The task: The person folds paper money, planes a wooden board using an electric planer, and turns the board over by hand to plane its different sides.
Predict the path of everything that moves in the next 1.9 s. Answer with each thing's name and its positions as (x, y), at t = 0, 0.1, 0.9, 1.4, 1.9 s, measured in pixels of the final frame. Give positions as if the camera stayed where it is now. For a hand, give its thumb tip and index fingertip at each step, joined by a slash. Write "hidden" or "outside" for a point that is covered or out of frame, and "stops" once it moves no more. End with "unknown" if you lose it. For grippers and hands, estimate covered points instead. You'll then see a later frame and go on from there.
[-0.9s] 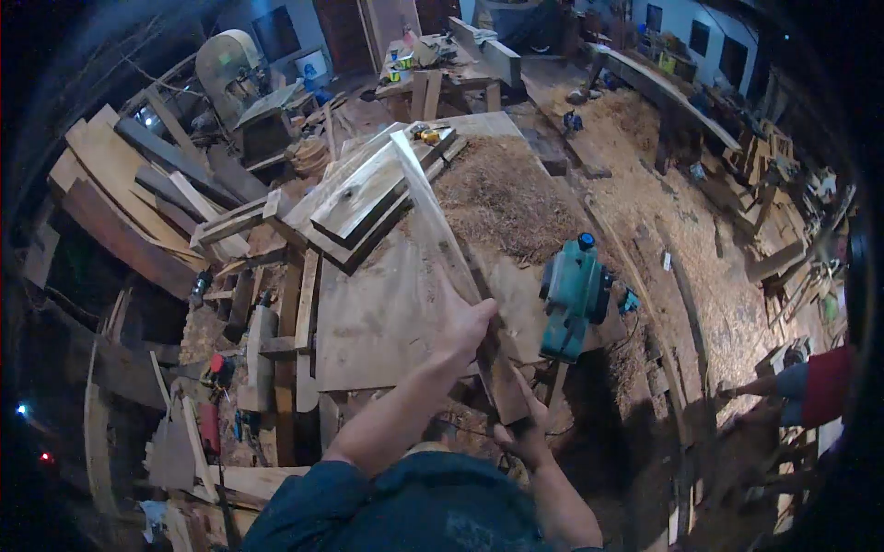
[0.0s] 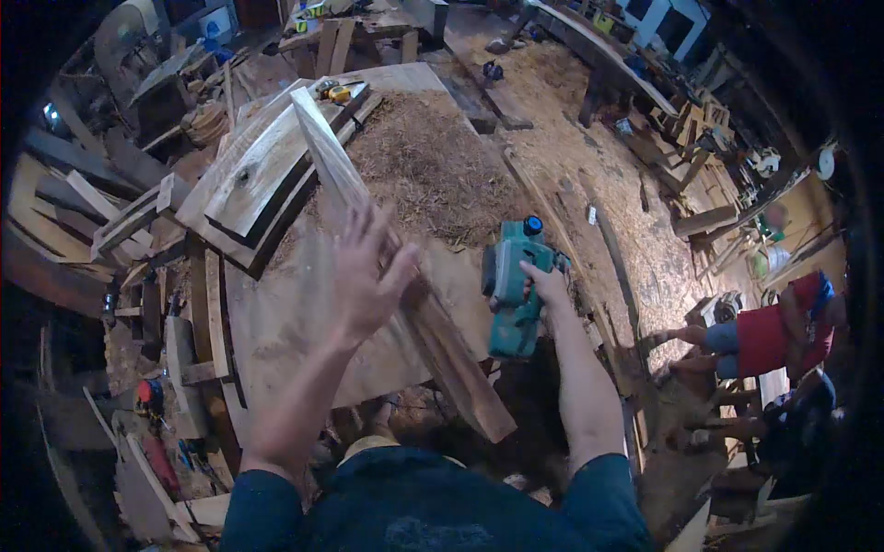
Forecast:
green electric planer: (517, 290) (526, 316) (556, 505) (397, 317) (482, 381)
left hand: (406, 251)/(381, 206) (412, 274)/(399, 231) (558, 478)/(533, 443) (300, 235)/(324, 234) (339, 177)/(337, 174)
right hand: (524, 271)/(528, 269) (536, 288)/(539, 282) (579, 550)/(595, 502) (428, 349)/(431, 301) (537, 396)/(516, 417)

